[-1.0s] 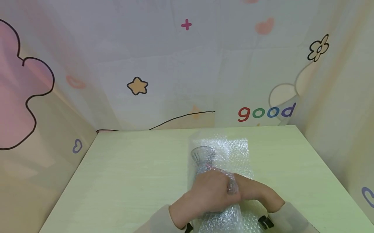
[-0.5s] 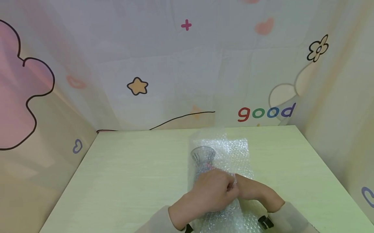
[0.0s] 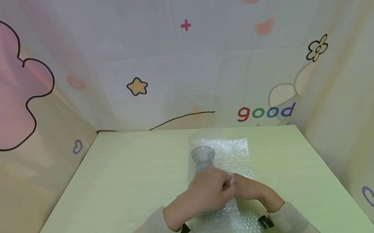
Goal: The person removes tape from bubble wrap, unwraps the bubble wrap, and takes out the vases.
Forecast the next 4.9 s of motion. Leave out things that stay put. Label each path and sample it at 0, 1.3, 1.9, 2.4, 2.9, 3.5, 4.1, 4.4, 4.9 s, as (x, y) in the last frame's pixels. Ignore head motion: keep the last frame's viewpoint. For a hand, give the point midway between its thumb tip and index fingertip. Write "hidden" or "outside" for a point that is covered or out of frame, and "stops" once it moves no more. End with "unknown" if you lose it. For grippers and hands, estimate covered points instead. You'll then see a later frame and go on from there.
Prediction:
clear bubble wrap sheet: (216, 183) (212, 182) (209, 183) (206, 183) (199, 183) (191, 183) stops
left hand: (224, 183) (209, 179) (203, 179) (197, 179) (194, 178) (187, 176) (178, 175) (172, 175) (160, 177)

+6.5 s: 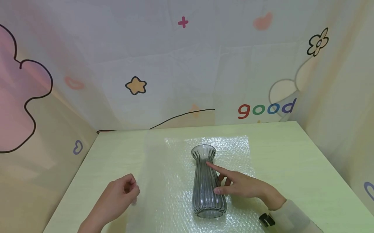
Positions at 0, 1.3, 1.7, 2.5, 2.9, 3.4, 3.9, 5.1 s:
left hand: (142, 185) (139, 195) (139, 198) (142, 195) (141, 200) (140, 204) (140, 205) (137, 202)

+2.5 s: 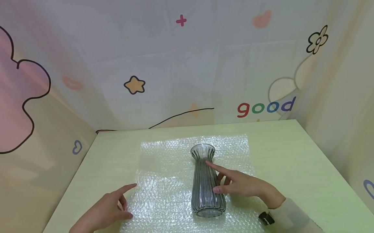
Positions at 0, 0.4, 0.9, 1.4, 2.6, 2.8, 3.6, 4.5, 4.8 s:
left hand: (142, 194) (140, 200) (139, 204) (140, 204) (137, 202) (134, 200) (145, 188) (161, 181) (165, 178)

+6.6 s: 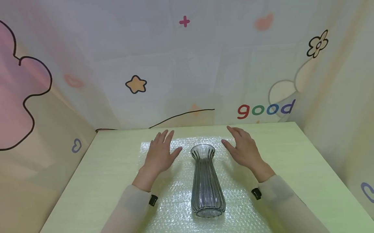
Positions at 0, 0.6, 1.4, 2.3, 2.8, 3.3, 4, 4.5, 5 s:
left hand: (180, 138) (185, 129) unknown
right hand: (225, 133) (225, 127) (223, 125) (223, 122) (225, 121) (224, 125) (219, 137) (216, 148) (211, 154)

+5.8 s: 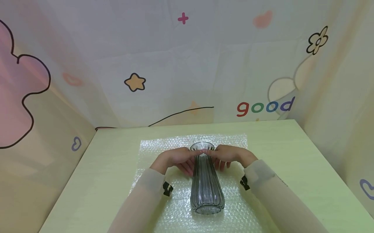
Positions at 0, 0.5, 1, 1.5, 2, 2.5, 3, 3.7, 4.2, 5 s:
ribbed grey glass vase: (206, 179) (205, 179) (205, 178) (206, 177) (207, 168) (206, 160) (204, 154) (204, 147) (206, 142) (206, 134)
left hand: (201, 157) (201, 157) (201, 157) (201, 156) (201, 147) (202, 139) (202, 130) (202, 124) stops
right hand: (209, 156) (208, 156) (209, 157) (208, 155) (206, 146) (205, 141) (205, 130) (206, 124) (208, 123) (209, 127)

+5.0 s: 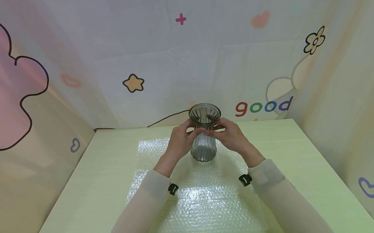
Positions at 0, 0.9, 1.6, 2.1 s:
ribbed grey glass vase: (205, 135) (212, 131) (227, 128) (245, 129)
left hand: (203, 125) (211, 122) (226, 119) (242, 120)
right hand: (207, 128) (210, 124) (225, 121) (243, 123)

